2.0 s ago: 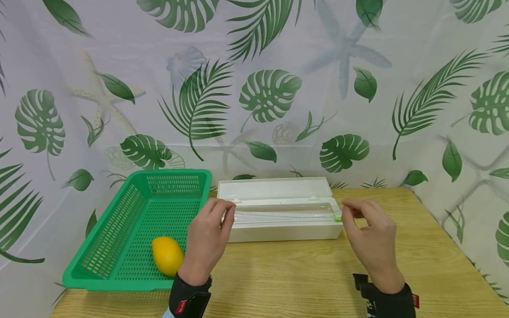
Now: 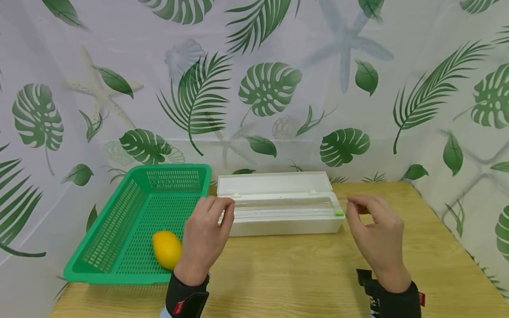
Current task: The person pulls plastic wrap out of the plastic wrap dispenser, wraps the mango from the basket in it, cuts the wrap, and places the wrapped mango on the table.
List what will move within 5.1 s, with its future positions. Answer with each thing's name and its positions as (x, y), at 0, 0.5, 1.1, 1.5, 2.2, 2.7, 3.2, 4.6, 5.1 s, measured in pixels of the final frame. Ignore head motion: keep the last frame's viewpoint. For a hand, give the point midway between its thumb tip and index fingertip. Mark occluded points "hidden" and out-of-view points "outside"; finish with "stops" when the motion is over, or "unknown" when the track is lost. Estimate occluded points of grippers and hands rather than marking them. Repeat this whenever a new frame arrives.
clear plastic wrap sheet: (288, 208) (286, 217) (287, 245) (283, 255) (283, 257) (283, 257) (282, 258) (278, 258) (278, 258)
left hand: (244, 202) (243, 217) (245, 260) (245, 272) (249, 274) (248, 278) (247, 280) (249, 268) (257, 258)
right hand: (349, 197) (352, 216) (347, 257) (341, 273) (335, 276) (333, 278) (332, 281) (321, 263) (303, 249)

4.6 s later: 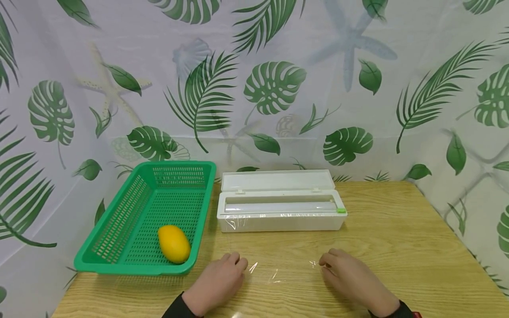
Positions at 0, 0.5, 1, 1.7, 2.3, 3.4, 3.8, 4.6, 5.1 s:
left hand: (252, 263) (261, 254) (269, 245) (267, 236) (261, 231) stops
right hand: (323, 260) (305, 245) (294, 237) (301, 231) (303, 230) stops

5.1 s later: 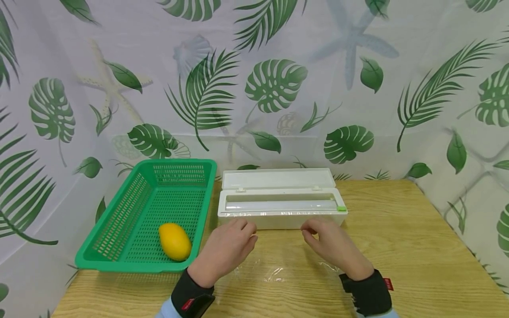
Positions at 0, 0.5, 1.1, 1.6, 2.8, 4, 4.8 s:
left hand: (262, 230) (260, 230) (236, 218) (192, 204) (184, 180) (205, 212) (203, 228)

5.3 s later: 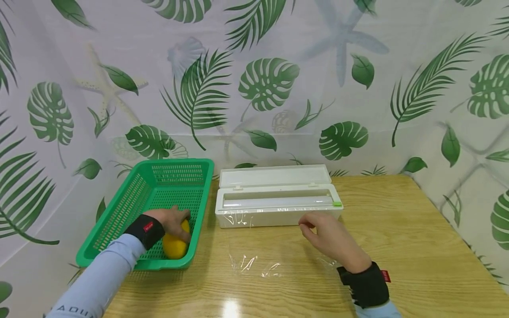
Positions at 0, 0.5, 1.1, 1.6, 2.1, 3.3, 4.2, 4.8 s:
yellow mango: (175, 240) (175, 240) (172, 233) (166, 203) (158, 191) (162, 194) (187, 190) (246, 210)
left hand: (204, 224) (203, 221) (202, 220) (194, 192) (183, 176) (179, 179) (205, 185) (261, 209)

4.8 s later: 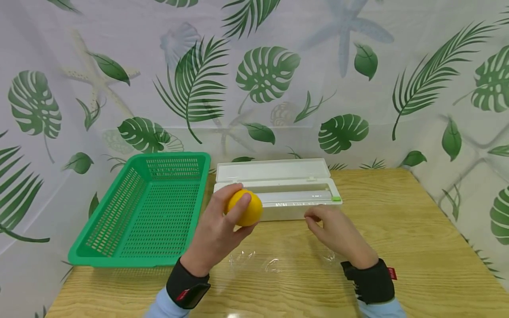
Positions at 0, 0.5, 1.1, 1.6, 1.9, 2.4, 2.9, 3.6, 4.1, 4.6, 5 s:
yellow mango: (244, 208) (279, 226) (279, 236) (279, 238) (278, 237) stops
left hand: (260, 207) (289, 225) (291, 234) (291, 235) (286, 233) (273, 231) (250, 241) (248, 252) stops

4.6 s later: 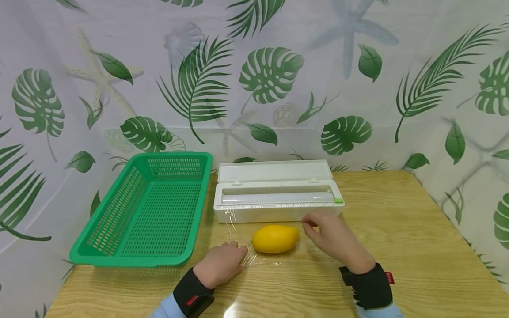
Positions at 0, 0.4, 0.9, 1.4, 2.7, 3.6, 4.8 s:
clear plastic wrap sheet: (278, 245) (278, 245) (278, 245) (278, 244) (277, 244) (276, 241) (279, 232)
left hand: (251, 254) (251, 254) (251, 252) (250, 252) (250, 251) (250, 240) (276, 227)
right hand: (306, 220) (305, 220) (306, 220) (307, 220) (285, 234) (284, 228) (286, 228)

